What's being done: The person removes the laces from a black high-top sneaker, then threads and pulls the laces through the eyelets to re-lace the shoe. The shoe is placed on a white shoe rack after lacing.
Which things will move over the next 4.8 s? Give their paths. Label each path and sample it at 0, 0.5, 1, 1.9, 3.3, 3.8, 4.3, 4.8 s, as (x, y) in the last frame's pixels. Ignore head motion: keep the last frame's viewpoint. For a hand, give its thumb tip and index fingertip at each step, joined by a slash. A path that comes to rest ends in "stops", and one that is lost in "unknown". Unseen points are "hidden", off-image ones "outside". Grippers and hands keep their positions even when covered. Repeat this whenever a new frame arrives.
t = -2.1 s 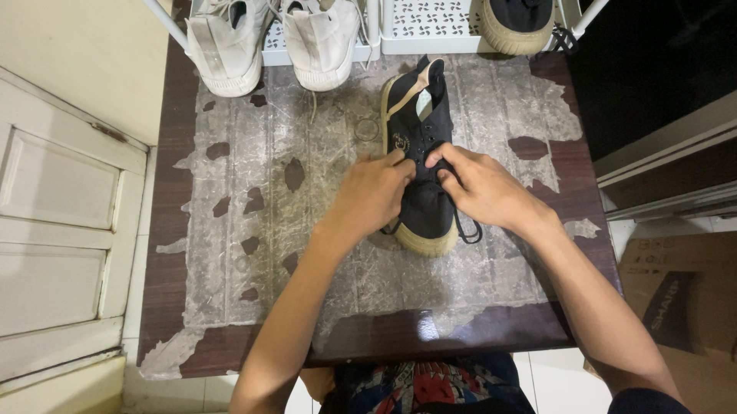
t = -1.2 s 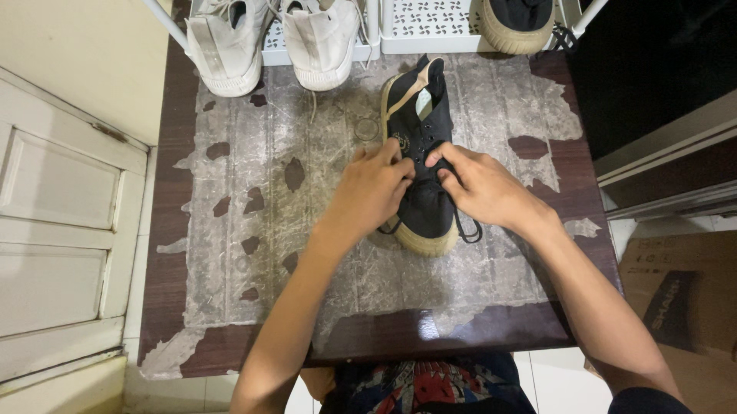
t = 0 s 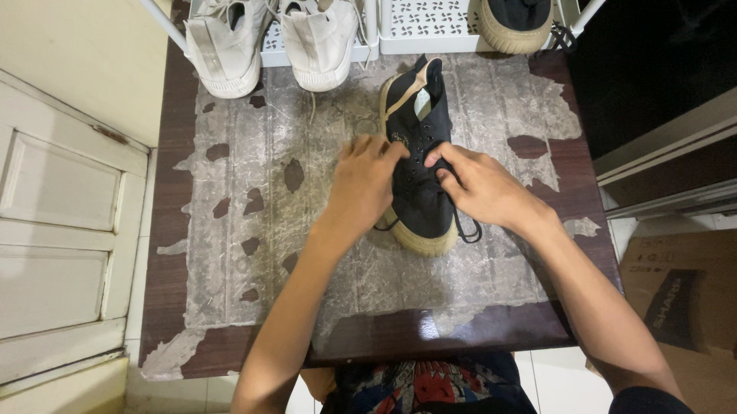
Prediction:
black shoelace: (426, 181) (431, 175) (434, 179) (449, 161) (443, 171) (434, 177) stops
left hand: (384, 176)/(402, 156) (414, 175)/(421, 161) (421, 182)/(416, 178) (419, 193)/(413, 181) (424, 190)/(419, 179) (417, 192)/(410, 189) (415, 189)/(404, 186) (410, 191)/(413, 172)
right hand: (437, 174)/(429, 159) (444, 175)/(431, 168) (456, 180)/(436, 179) (458, 148)/(455, 138) (454, 168)/(464, 168) (443, 186)/(441, 173) (442, 188)/(438, 174) (437, 192)/(434, 180)

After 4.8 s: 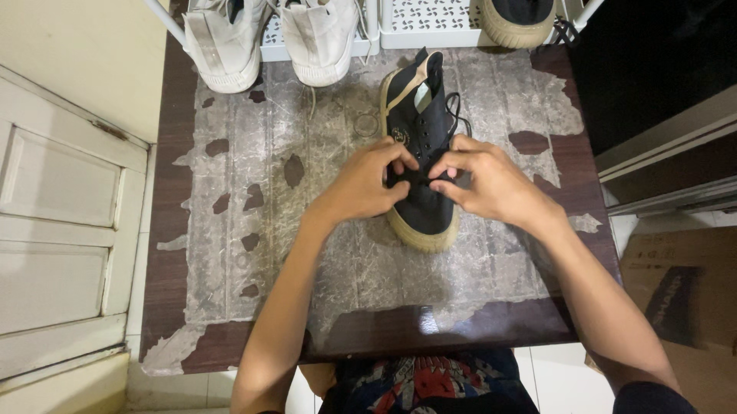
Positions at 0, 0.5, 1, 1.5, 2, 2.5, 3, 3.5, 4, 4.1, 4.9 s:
left hand: (408, 188)/(411, 170) (420, 208)/(421, 169) (423, 207)/(420, 171) (420, 207)/(421, 170) (419, 208)/(419, 173) (418, 208)/(422, 169) (420, 208)/(419, 171) (419, 207)/(416, 172) (416, 206)/(405, 174) (414, 209)/(404, 174) (419, 216)/(402, 175)
right hand: (436, 190)/(433, 178) (443, 172)/(444, 172) (440, 189)/(441, 194) (442, 173)/(458, 187) (434, 190)/(445, 185) (435, 191)/(449, 184) (445, 193)/(452, 189) (445, 199)/(448, 194) (442, 186)/(449, 185) (448, 191)/(450, 189) (437, 200)/(454, 202)

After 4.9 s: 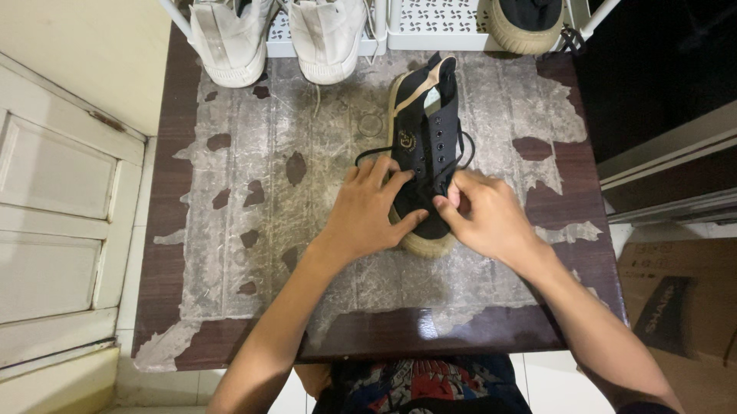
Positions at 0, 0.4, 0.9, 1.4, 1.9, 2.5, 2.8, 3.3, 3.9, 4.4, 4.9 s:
right hand: (443, 202)/(459, 204) (450, 195)/(454, 195) (466, 212)/(478, 212) (451, 199)/(465, 205) (452, 192)/(453, 188) (464, 212)/(466, 210) (438, 201)/(462, 203) (450, 199)/(455, 193) (460, 217)/(463, 211) (450, 198)/(447, 176) (450, 198)/(451, 189)

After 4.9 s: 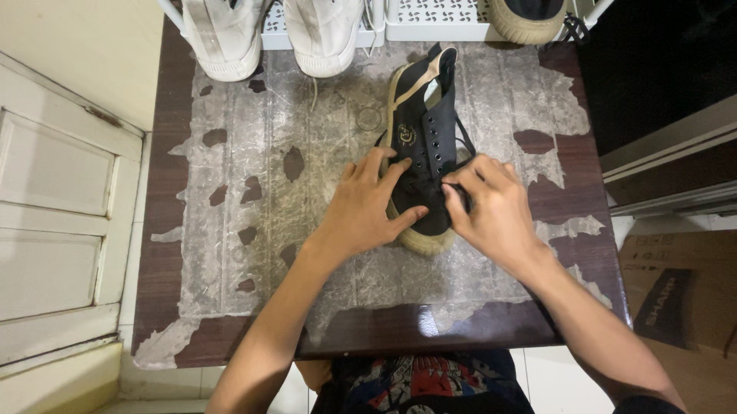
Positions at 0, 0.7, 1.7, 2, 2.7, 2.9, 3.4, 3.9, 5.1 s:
right hand: (450, 193)/(451, 184) (448, 205)/(459, 207) (464, 205)/(467, 203) (461, 209)/(467, 206) (437, 199)/(450, 181) (448, 191)/(449, 182) (461, 206)/(461, 203) (473, 190)/(454, 179) (454, 209)/(457, 208)

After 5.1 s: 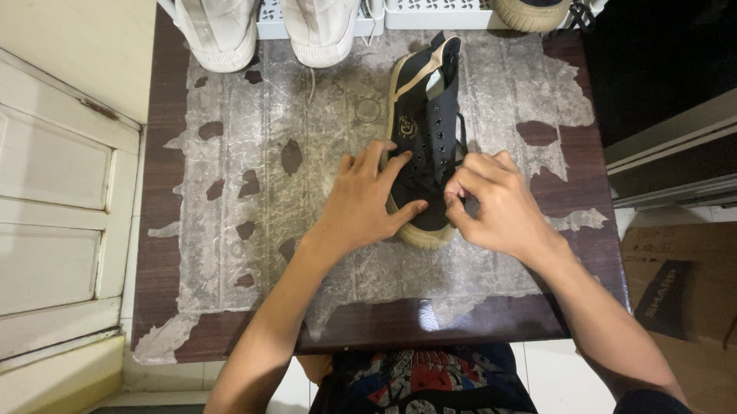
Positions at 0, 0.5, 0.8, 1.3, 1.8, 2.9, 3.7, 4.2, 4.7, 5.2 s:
right hand: (456, 202)/(459, 201) (446, 186)/(460, 179) (450, 180)/(449, 172) (458, 189)/(458, 187) (443, 197)/(458, 200) (460, 199)/(460, 195) (437, 194)/(459, 189) (452, 183)/(458, 178) (462, 202)/(465, 198) (449, 186)/(467, 186)

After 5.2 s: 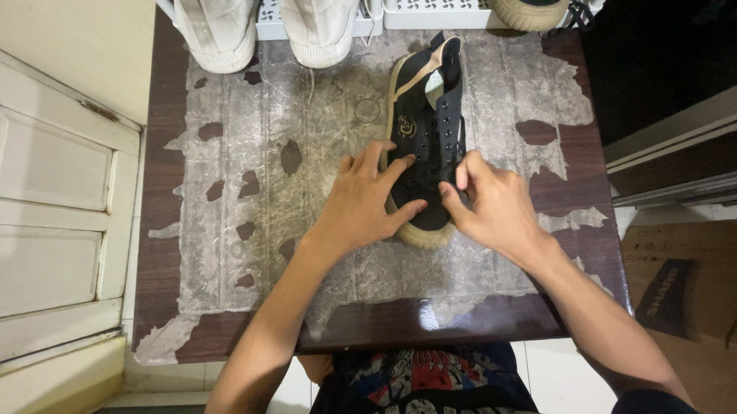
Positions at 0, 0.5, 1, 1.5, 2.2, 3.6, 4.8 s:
right hand: (449, 185)/(466, 186) (455, 176)/(452, 169) (463, 195)/(459, 195) (452, 187)/(462, 184) (462, 191)/(466, 188) (454, 182)/(462, 184) (449, 179)/(450, 170)

